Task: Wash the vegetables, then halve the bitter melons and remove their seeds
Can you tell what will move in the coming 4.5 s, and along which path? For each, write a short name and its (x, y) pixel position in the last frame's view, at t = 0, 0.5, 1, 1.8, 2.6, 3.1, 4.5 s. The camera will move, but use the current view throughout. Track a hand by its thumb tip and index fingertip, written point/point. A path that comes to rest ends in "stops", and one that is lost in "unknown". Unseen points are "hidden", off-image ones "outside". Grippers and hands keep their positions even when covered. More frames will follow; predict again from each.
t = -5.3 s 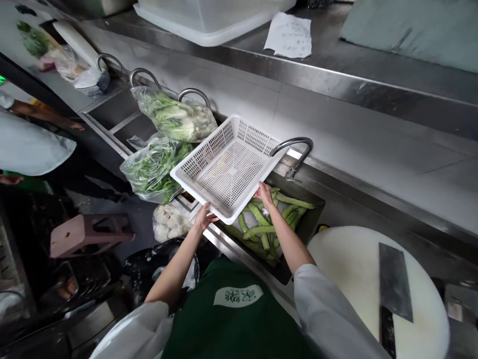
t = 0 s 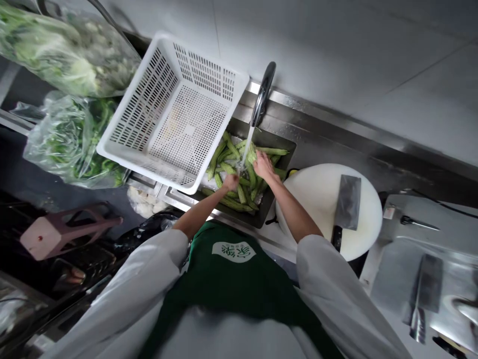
black-handled cleaver: (346, 209) (346, 209) (346, 209) (354, 210) (361, 257) (347, 250) (342, 240)
long tapered bitter melon: hidden (234, 203) (235, 206) (298, 229) (321, 212) (314, 205) (318, 206)
left hand: (243, 172)/(242, 174) (224, 201)/(224, 197) (227, 207)/(225, 202) (282, 250)/(275, 245) (298, 221)/(290, 210) (291, 209)/(283, 212) (301, 221)/(298, 210)
right hand: (254, 160)/(255, 152) (260, 229)/(258, 224) (267, 242)/(265, 239) (341, 235)/(352, 223) (356, 284)/(347, 283) (345, 279)/(341, 282) (342, 271)/(337, 273)

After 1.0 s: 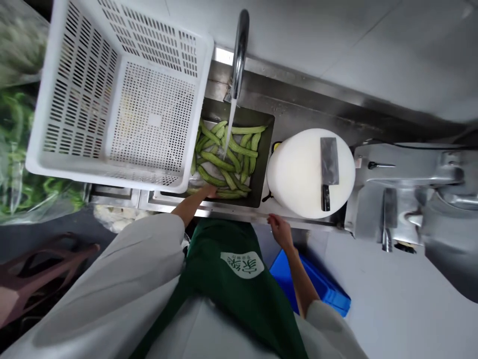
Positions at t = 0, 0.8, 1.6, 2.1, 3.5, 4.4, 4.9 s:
black-handled cleaver: (329, 170) (340, 169) (355, 206) (343, 204) (337, 197) (325, 186) (343, 177)
long tapered bitter melon: (228, 194) (301, 196) (311, 177) (304, 172) (308, 172) (325, 167) (327, 161)
thick bitter melon section: hidden hidden hidden hidden hidden (311, 196) (327, 194)
left hand: (221, 198)/(217, 193) (293, 220)/(284, 218) (295, 190)/(284, 183) (286, 180)/(279, 185) (298, 189)/(291, 181) (290, 198)/(294, 187) (312, 177)/(309, 170)
right hand: (271, 218)/(268, 215) (330, 192)/(336, 179) (350, 227)/(341, 229) (341, 227)/(337, 230) (337, 221)/(333, 224) (332, 206)/(329, 208) (349, 199)/(347, 201)

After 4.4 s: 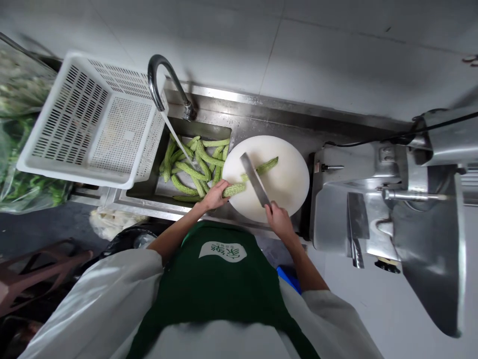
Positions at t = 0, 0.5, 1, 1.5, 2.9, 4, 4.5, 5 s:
black-handled cleaver: (255, 182) (276, 175) (267, 175) (266, 173) (296, 191) (257, 190) (251, 188) (250, 195)
long tapered bitter melon: (265, 168) (271, 163) (272, 162) (272, 162) (270, 162) (243, 180) stops
thick bitter melon section: (235, 189) (272, 177) stops
short pale bitter melon section: hidden (256, 170) (223, 177) (128, 261) hidden hidden hidden hidden
left hand: (230, 196)/(234, 186) (252, 176)/(251, 171) (225, 182)/(220, 178) (138, 254)/(128, 265) (270, 168)/(269, 162) (241, 182)/(240, 180) (245, 184)/(244, 182) (243, 184)/(245, 185)
right hand: (266, 203)/(267, 206) (286, 197)/(288, 201) (277, 194)/(279, 197) (277, 195)/(278, 197) (298, 212)/(299, 215) (265, 216)/(265, 219) (259, 213)/(259, 216) (262, 225)/(260, 226)

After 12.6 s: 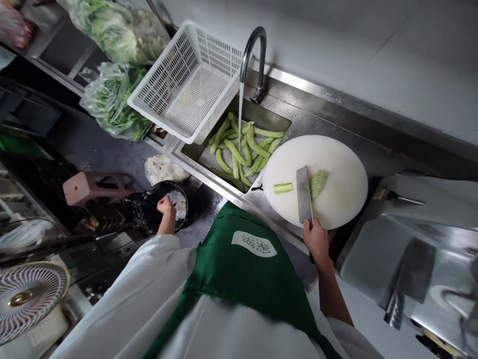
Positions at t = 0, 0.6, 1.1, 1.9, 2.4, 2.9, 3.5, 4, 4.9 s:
black-handled cleaver: (304, 197) (305, 196) (298, 194) (285, 184) (344, 196) (346, 203) (338, 198) (335, 201) (334, 201)
long tapered bitter melon: (283, 187) (287, 184) (287, 184) (289, 184) (294, 181) (291, 175) (251, 160) (176, 116) (180, 103)
right hand: (307, 221)/(307, 224) (308, 220)/(309, 222) (301, 218)/(302, 221) (291, 210)/(289, 211) (334, 224)/(335, 227) (328, 222)/(333, 224) (319, 220)/(325, 217) (314, 219)/(323, 217) (310, 222)/(324, 228)

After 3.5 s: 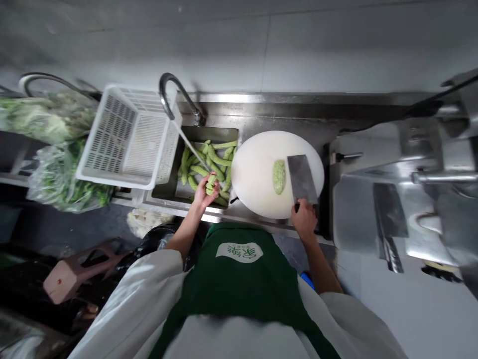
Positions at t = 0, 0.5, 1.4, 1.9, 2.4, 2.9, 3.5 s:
long tapered bitter melon: (211, 183) (130, 173) (129, 160) (136, 169) (141, 172) stops
left hand: (209, 174)/(216, 175) (128, 166)/(128, 167) (129, 163)/(129, 152) (143, 169)/(139, 168) unknown
right hand: (295, 208)/(300, 203) (292, 209)/(299, 203) (291, 212)/(306, 212) (289, 212)/(307, 213) (291, 213)/(307, 214) (293, 214)/(306, 214) (298, 213)/(311, 215)

